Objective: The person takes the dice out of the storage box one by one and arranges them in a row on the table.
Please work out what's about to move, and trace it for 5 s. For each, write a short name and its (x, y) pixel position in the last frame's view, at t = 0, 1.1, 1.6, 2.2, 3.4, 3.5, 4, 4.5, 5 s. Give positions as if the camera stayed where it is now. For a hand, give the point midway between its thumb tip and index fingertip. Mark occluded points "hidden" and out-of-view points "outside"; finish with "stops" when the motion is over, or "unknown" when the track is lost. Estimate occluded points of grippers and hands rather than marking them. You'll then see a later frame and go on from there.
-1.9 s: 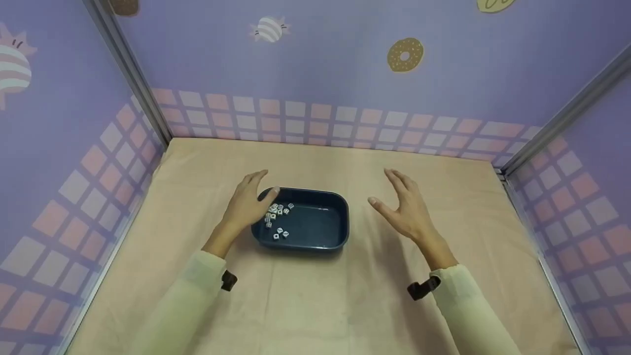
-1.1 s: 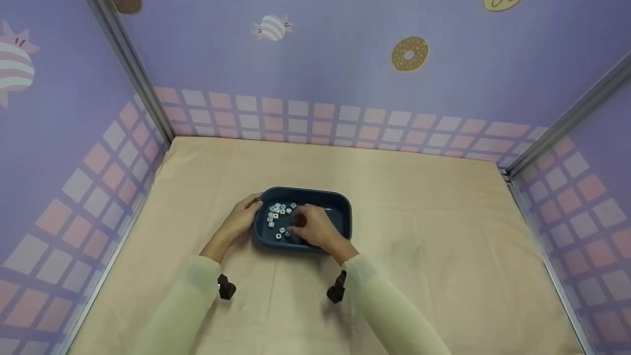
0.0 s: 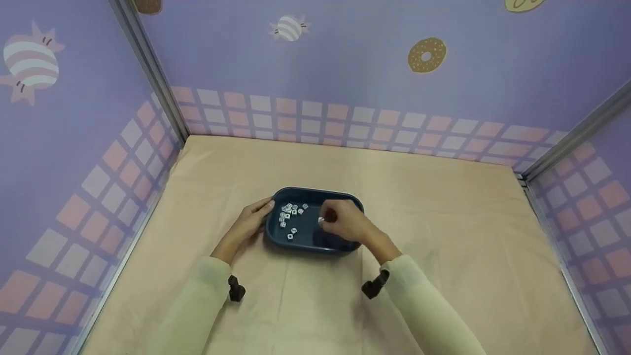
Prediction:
small white die: (320, 220) (366, 228) stops
small white die: (294, 231) (294, 231) (294, 231) (294, 231) (294, 231) (294, 231) (294, 231) (294, 230) (313, 217)
right hand: (319, 217) (364, 225) (363, 225) (365, 222) (291, 217) (291, 219) (290, 224) (291, 227) (311, 215)

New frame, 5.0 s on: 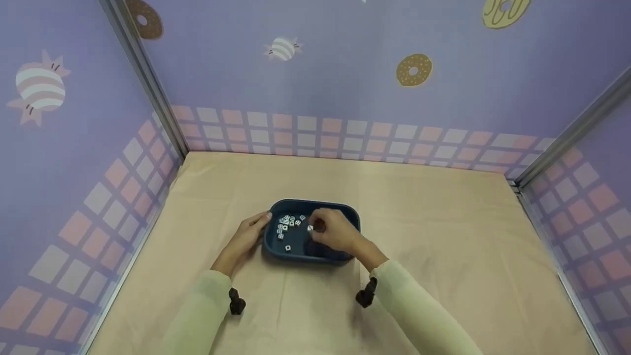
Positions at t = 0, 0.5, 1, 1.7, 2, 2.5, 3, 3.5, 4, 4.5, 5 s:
small white die: (310, 228) (364, 217) (370, 236) stops
right hand: (308, 226) (359, 216) (366, 233) (366, 236) (364, 236) (362, 235) (361, 236) (363, 235) (362, 234) (362, 235) (365, 227)

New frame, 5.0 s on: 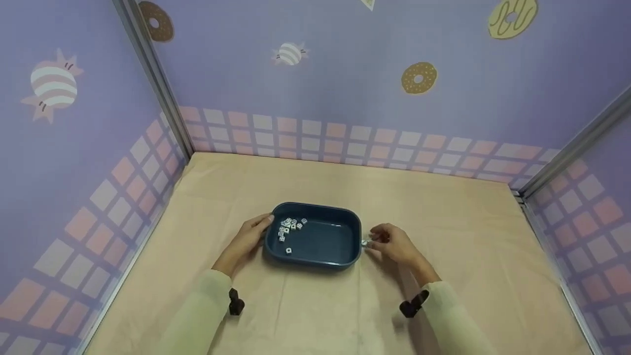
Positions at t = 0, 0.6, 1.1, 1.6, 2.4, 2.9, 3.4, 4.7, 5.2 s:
small white die: (288, 250) (288, 250) (288, 250) (289, 250) (360, 217) (373, 241) stops
right hand: (367, 233) (309, 222) (283, 235) (284, 244) (353, 215) (370, 237) (369, 241) (311, 211) (297, 220)

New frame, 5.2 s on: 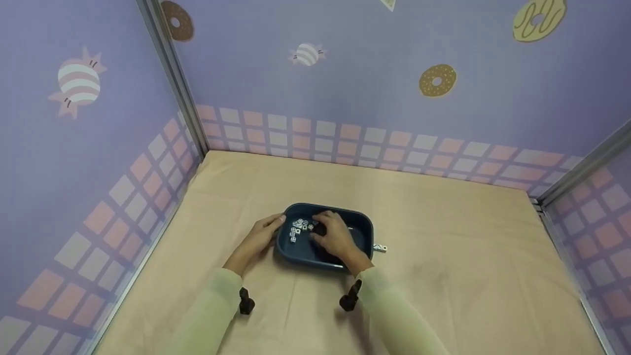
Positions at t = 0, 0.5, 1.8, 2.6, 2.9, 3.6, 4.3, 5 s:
small white die: (318, 226) (320, 230) (390, 249) stops
right hand: (309, 221) (313, 229) (386, 246) (385, 241) (387, 239) (373, 216) (306, 214) (306, 226)

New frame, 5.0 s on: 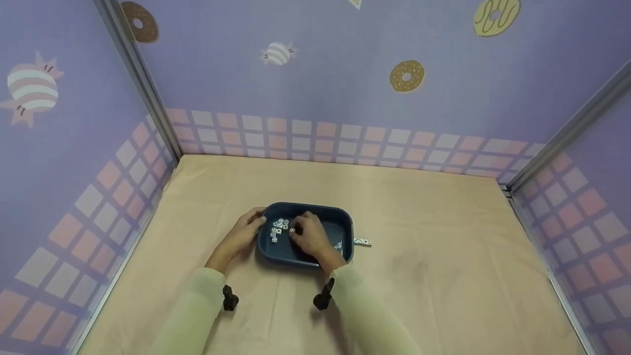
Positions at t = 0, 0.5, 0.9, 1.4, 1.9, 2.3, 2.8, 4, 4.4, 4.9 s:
small white die: (293, 230) (294, 230) (294, 221) (337, 218) (378, 237) (375, 242) stops
right hand: (287, 225) (288, 226) (288, 218) (332, 216) (373, 234) (372, 239) (370, 240) (374, 232) (375, 225) (292, 219)

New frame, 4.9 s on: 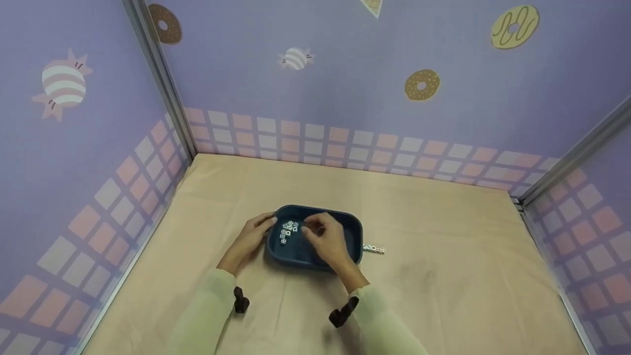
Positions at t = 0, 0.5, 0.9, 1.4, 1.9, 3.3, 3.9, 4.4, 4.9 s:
small white die: (283, 241) (283, 241) (283, 241) (284, 244) (284, 245) (382, 233) (388, 250) stops
right hand: (301, 221) (280, 235) (279, 237) (280, 239) (280, 240) (377, 232) (386, 248) stops

